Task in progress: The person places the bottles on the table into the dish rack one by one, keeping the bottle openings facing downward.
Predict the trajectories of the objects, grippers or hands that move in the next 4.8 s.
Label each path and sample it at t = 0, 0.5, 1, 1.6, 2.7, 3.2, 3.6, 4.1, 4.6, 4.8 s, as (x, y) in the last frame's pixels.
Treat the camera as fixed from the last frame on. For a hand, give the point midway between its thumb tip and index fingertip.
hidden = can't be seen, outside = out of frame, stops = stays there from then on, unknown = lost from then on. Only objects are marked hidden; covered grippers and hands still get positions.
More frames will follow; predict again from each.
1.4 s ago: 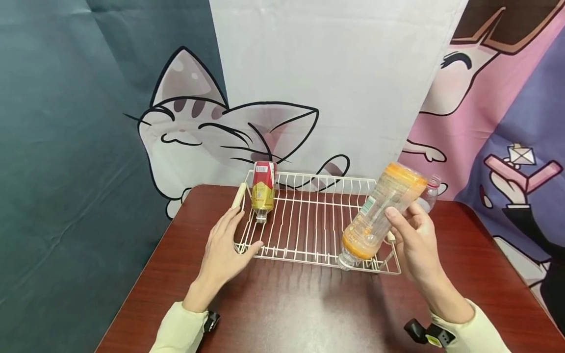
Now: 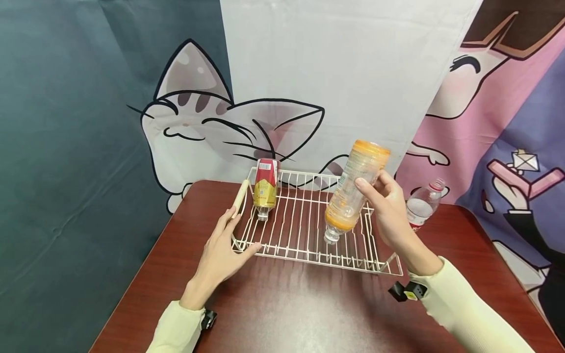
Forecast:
clear bottle with orange label: (356, 189) (345, 178) (330, 170) (320, 163) (305, 172) (297, 173) (291, 174) (289, 179) stops
right hand: (359, 177) (348, 163) (330, 154) (322, 149) (306, 159) (297, 161) (292, 162) (289, 167) stops

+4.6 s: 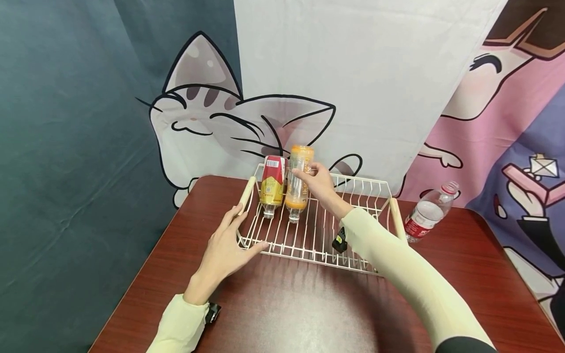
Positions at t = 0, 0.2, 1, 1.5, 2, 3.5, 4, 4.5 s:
right hand: (298, 168) (299, 168) (299, 169) (299, 170) (308, 164) (365, 158) (424, 184) (443, 198)

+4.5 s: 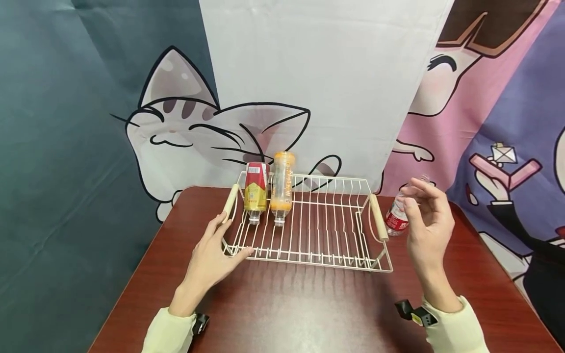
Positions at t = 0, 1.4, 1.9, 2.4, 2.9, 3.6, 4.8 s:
clear water bottle with red and white label: (403, 208) (407, 204) (406, 204) (413, 201) (424, 205) (434, 214) (399, 218)
right hand: (412, 189) (406, 204) (398, 206) (406, 203) (415, 206) (422, 218) (406, 217)

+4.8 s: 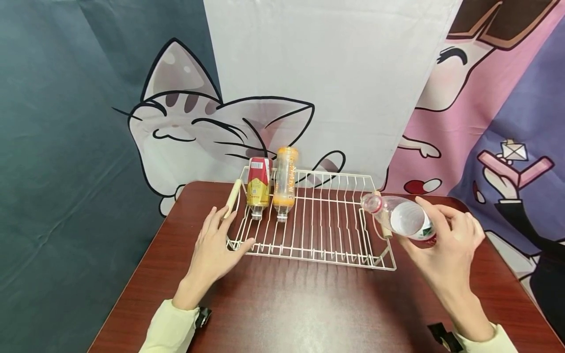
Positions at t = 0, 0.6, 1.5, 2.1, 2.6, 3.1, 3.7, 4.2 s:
clear water bottle with red and white label: (404, 218) (370, 221) (341, 232) (338, 236) (333, 228) (342, 225) (351, 225) (349, 223)
left hand: (242, 227) (274, 225) (324, 234) (324, 239) (315, 233) (313, 240) (327, 251) (326, 249)
right hand: (411, 216) (377, 220) (349, 228) (345, 232) (341, 230) (408, 211) (378, 204) (366, 203)

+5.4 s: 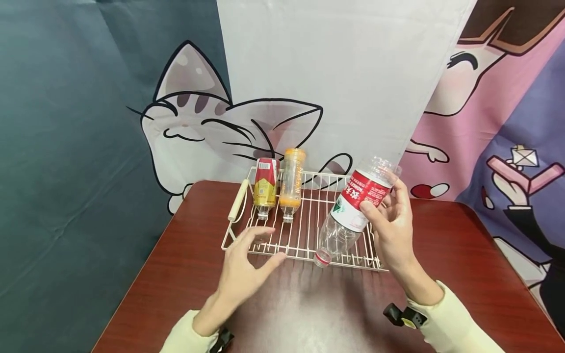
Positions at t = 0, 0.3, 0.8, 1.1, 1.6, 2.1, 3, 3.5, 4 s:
clear water bottle with red and white label: (356, 209) (355, 205) (347, 189) (337, 185) (329, 179) (322, 178) (320, 184) stops
left hand: (279, 244) (262, 234) (250, 231) (247, 228) stops
right hand: (372, 186) (371, 182) (361, 167) (350, 160) (339, 153) (328, 154) (322, 164) stops

